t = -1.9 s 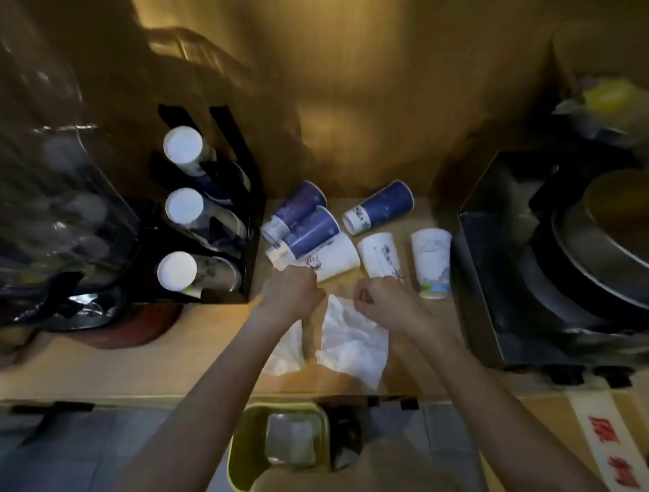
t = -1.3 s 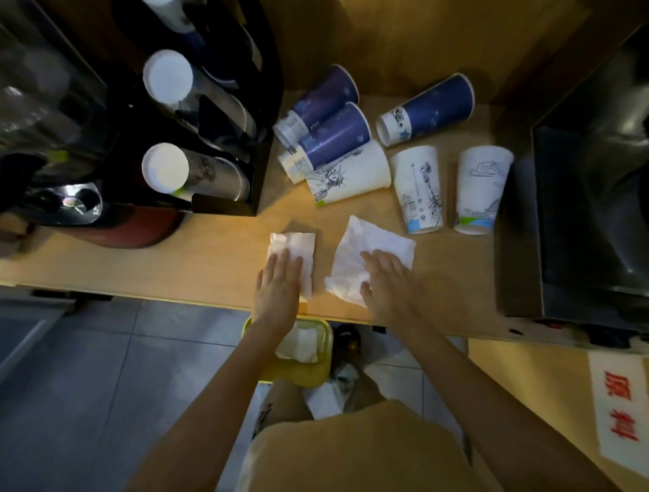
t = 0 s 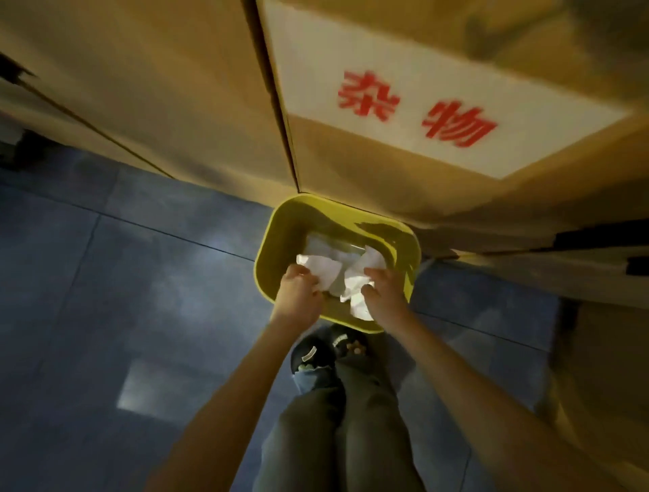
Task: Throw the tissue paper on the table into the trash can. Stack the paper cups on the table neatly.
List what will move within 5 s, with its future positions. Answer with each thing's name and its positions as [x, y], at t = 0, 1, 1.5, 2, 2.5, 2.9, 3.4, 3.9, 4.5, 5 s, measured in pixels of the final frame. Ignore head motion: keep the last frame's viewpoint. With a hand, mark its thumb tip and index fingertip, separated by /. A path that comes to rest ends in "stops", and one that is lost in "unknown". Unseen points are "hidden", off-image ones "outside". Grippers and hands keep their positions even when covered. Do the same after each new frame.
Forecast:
small folded white tissue: [320, 270] [333, 267] stops
left hand: [314, 292]/[315, 282] [346, 216]/[347, 224] unknown
right hand: [366, 287]/[364, 271] [386, 203]/[394, 235] unknown

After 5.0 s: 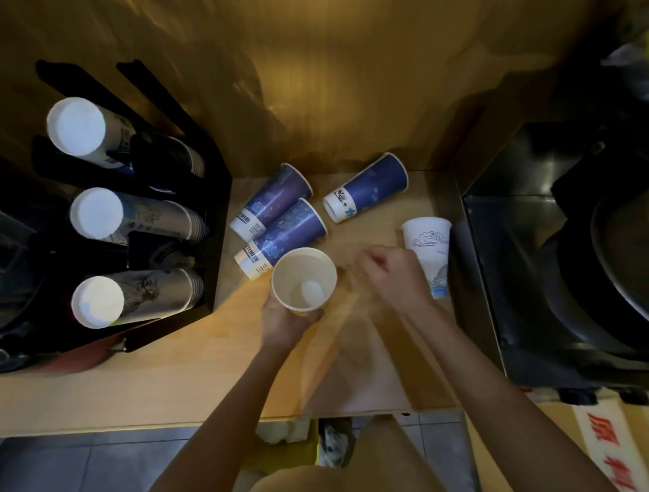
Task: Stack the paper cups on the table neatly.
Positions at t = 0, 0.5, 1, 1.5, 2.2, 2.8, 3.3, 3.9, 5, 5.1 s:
white printed paper cup: [304, 291] [301, 290] [302, 289] [301, 300] [312, 285] [423, 255] [409, 250] stops
white printed paper cup: [304, 280] [301, 280] [302, 280] [297, 292] [313, 278] [422, 250] [416, 248] stops
white printed paper cup: [429, 252] [427, 248] [370, 209] [308, 256] [314, 273] [424, 247] [418, 244] stops
purple-blue paper cup: [272, 201] [272, 201] [272, 201] [272, 201] [272, 201] [272, 201] [272, 201] [278, 198] [269, 219] [276, 239]
blue paper cup with white base: [282, 237] [282, 237] [282, 237] [282, 237] [282, 237] [282, 237] [282, 237] [284, 235] [309, 228] [313, 214]
left hand: [320, 314]/[290, 280] [319, 314]/[293, 283] [320, 315]/[292, 284] [326, 312]/[290, 274] [339, 309]/[305, 260] [431, 282]/[402, 226] [371, 269]/[362, 238] [254, 217]/[251, 183] [270, 257]/[238, 227] [277, 275]/[243, 241]
right hand: [356, 251]/[355, 265] [406, 267]/[449, 255] [348, 240]/[368, 208] [293, 310]/[322, 244] [304, 305]/[325, 239] [402, 272]/[439, 220] [405, 213]/[422, 185] [296, 221]/[319, 236] [298, 219]/[328, 199] [298, 213]/[335, 189]

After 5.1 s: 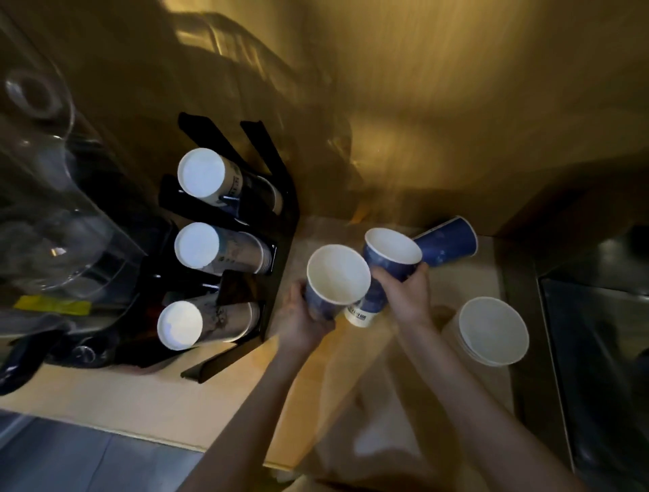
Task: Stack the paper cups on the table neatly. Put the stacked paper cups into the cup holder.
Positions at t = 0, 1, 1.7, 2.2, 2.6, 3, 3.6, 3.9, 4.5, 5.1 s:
purple-blue paper cup: [335, 283] [338, 321] [345, 319] [345, 322] [345, 320] [346, 318] [343, 321] [347, 320] [352, 293] [163, 165]
blue paper cup with white base: [382, 272] [365, 295] [348, 307] [346, 313] [347, 311] [348, 310] [339, 314] [349, 311] [358, 277] [180, 166]
dark blue paper cup with white base: [444, 242] [444, 242] [444, 242] [435, 247] [432, 246] [423, 205] [365, 270] [354, 307] [364, 263] [193, 168]
left hand: [334, 323]/[307, 282] [356, 352]/[331, 315] [359, 354]/[332, 317] [358, 351]/[335, 333] unknown
right hand: [368, 269]/[406, 249] [356, 333]/[398, 245] [375, 290]/[380, 287] [402, 244]/[404, 257] [398, 240]/[396, 251] [395, 227]/[397, 225] [345, 339]/[362, 285] [344, 350]/[373, 269] [360, 264]/[369, 248] [276, 171]/[239, 202]

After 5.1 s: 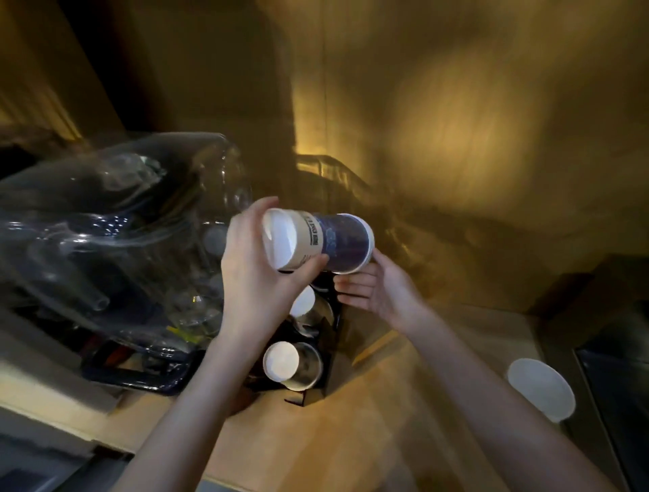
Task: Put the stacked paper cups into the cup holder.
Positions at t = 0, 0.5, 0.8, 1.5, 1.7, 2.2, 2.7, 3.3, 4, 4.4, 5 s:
white printed paper cup: [536, 392] [536, 392] [536, 392] [536, 392] [536, 392] [536, 392] [536, 392] [546, 399] [414, 317] [320, 284] [260, 342]
white printed paper cup: [538, 391] [538, 391] [538, 391] [538, 391] [538, 391] [538, 391] [538, 391] [543, 394] [411, 322] [325, 301] [265, 346]
white printed paper cup: [542, 389] [542, 389] [542, 389] [542, 389] [542, 389] [542, 389] [542, 389] [544, 391] [410, 326] [327, 314] [265, 351]
purple-blue paper cup: [314, 241] [301, 208] [299, 212] [316, 233] [321, 244] [324, 239] [318, 246] stops
blue paper cup with white base: [328, 242] [305, 221] [303, 224] [318, 240] [322, 250] [324, 244] [320, 251] stops
dark blue paper cup with white base: [338, 243] [307, 229] [305, 232] [319, 245] [323, 254] [325, 248] [321, 255] stops
left hand: [324, 258]/[276, 199] [309, 218]/[284, 150] [309, 221]/[284, 159] [326, 243]/[308, 197] [329, 255]/[315, 214] [338, 251]/[316, 210] [458, 325]/[468, 287] [517, 426]/[508, 362] [382, 296]/[411, 326] [329, 363]/[328, 316] [264, 385]/[255, 309]
right hand: [370, 248]/[342, 267] [324, 247]/[333, 264] [327, 248]/[329, 267] [346, 253]/[337, 258] [348, 249]/[342, 260] [351, 252]/[351, 248] [512, 341]/[512, 329] [563, 404]/[560, 391] [438, 325]/[430, 298] [374, 309]/[352, 311] [259, 384]/[283, 333]

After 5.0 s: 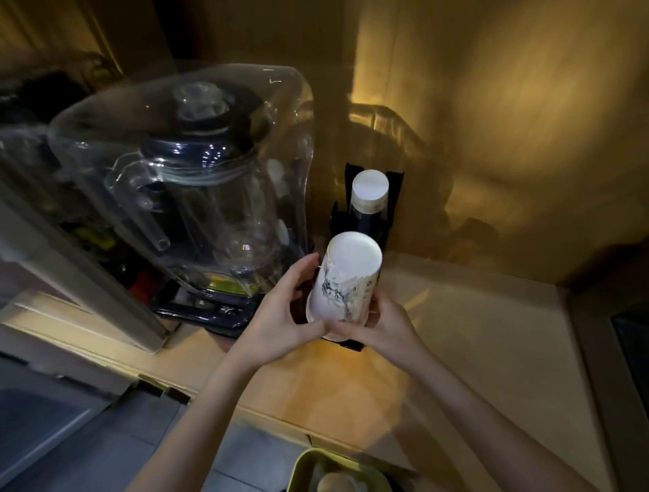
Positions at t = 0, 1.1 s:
white printed paper cup: [345, 283] [337, 309]
white printed paper cup: [343, 289] [337, 312]
white printed paper cup: [342, 294] [337, 314]
left hand: [340, 326]/[324, 255] [339, 330]/[331, 289]
right hand: [327, 327]/[345, 282] [350, 306]/[352, 304]

